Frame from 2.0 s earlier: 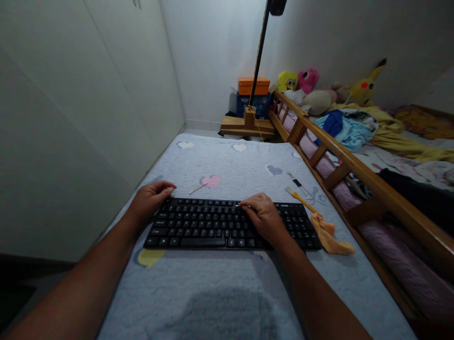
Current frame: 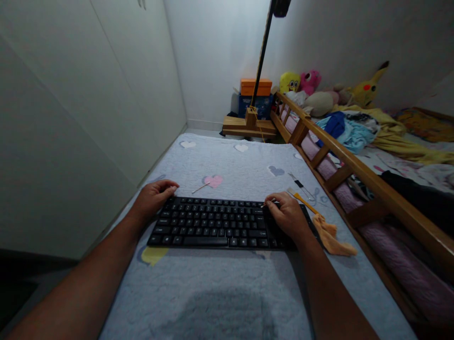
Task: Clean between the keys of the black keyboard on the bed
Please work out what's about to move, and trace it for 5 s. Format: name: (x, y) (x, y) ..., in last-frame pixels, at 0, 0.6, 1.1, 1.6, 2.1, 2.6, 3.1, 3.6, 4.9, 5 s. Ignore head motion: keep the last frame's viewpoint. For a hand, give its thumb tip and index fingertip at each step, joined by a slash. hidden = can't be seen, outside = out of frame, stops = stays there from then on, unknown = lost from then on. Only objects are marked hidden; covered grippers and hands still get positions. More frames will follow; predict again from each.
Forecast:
cotton swab: (271, 203) (273, 203) (270, 200) (265, 201) (265, 201) (265, 203) (264, 202) (257, 203) stops
right hand: (268, 202)/(264, 206) (269, 200)/(266, 204) (267, 199)/(262, 202) (264, 201)/(260, 204) (264, 201)/(259, 204) (264, 202)/(260, 206) (263, 200)/(259, 204) (257, 201)/(252, 205) stops

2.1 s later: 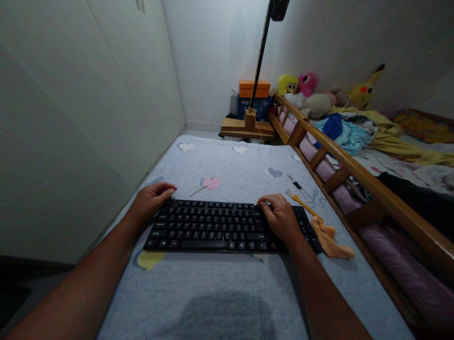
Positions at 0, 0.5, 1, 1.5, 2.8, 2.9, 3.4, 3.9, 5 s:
cotton swab: (263, 204) (263, 206) (262, 204) (255, 205) (255, 205) (255, 205) (257, 205) (255, 205) (249, 204)
right hand: (262, 203)/(257, 206) (262, 205)/(258, 208) (261, 203)/(257, 207) (255, 204)/(250, 207) (255, 204)/(250, 207) (255, 205)/(250, 208) (255, 203)/(252, 207) (255, 204)/(250, 208) (248, 202)/(242, 205)

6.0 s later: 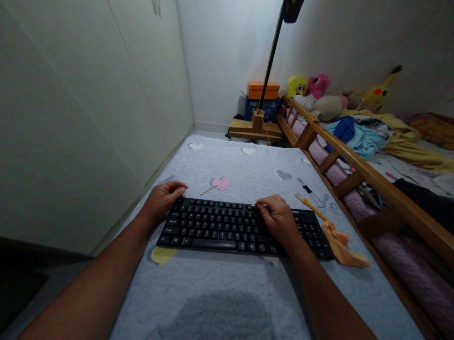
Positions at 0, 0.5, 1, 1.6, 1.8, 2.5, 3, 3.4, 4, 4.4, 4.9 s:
cotton swab: (260, 206) (260, 206) (255, 202) (253, 204) (253, 203) (250, 202) (248, 199) (242, 200) (238, 200) stops
right hand: (258, 205)/(254, 208) (259, 204)/(254, 207) (253, 199)/(249, 203) (251, 203)/(248, 206) (250, 202)/(247, 205) (248, 203)/(244, 205) (246, 197)/(242, 202) (241, 198)/(237, 201) (236, 200)/(231, 202) stops

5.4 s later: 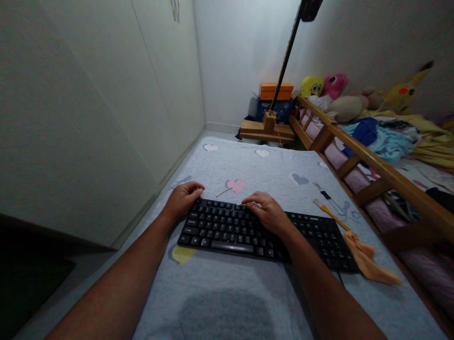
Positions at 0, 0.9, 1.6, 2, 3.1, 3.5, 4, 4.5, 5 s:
cotton swab: (249, 204) (242, 206) (242, 207) (243, 209) (247, 209) (253, 211) (261, 210) (267, 210) (269, 209)
right hand: (247, 204)/(241, 207) (240, 207)/(234, 209) (239, 208)/(235, 210) (240, 209)/(235, 211) (246, 209)/(240, 211) (254, 211)/(248, 213) (263, 211)/(257, 214) (266, 209)/(263, 214) (268, 207)/(265, 212)

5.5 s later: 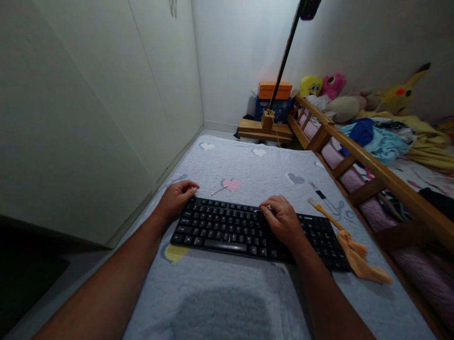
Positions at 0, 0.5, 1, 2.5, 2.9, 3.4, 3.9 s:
cotton swab: (262, 209) (263, 207) (263, 206) (245, 203) (240, 202) (237, 205) (236, 206)
right hand: (262, 207)/(258, 213) (262, 206)/(258, 211) (261, 205)/(256, 210) (242, 203)/(238, 206) (239, 202)/(233, 206) (234, 205)/(228, 208) (233, 205)/(228, 208)

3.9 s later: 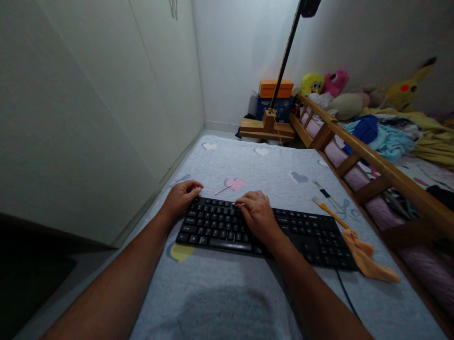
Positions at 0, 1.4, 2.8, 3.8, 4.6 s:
cotton swab: (240, 205) (258, 207) (269, 205) (267, 206) (261, 206)
right hand: (238, 204)/(232, 207) (257, 206)/(253, 210) (266, 203)/(262, 208) (265, 206)/(262, 210) (259, 206)/(255, 211)

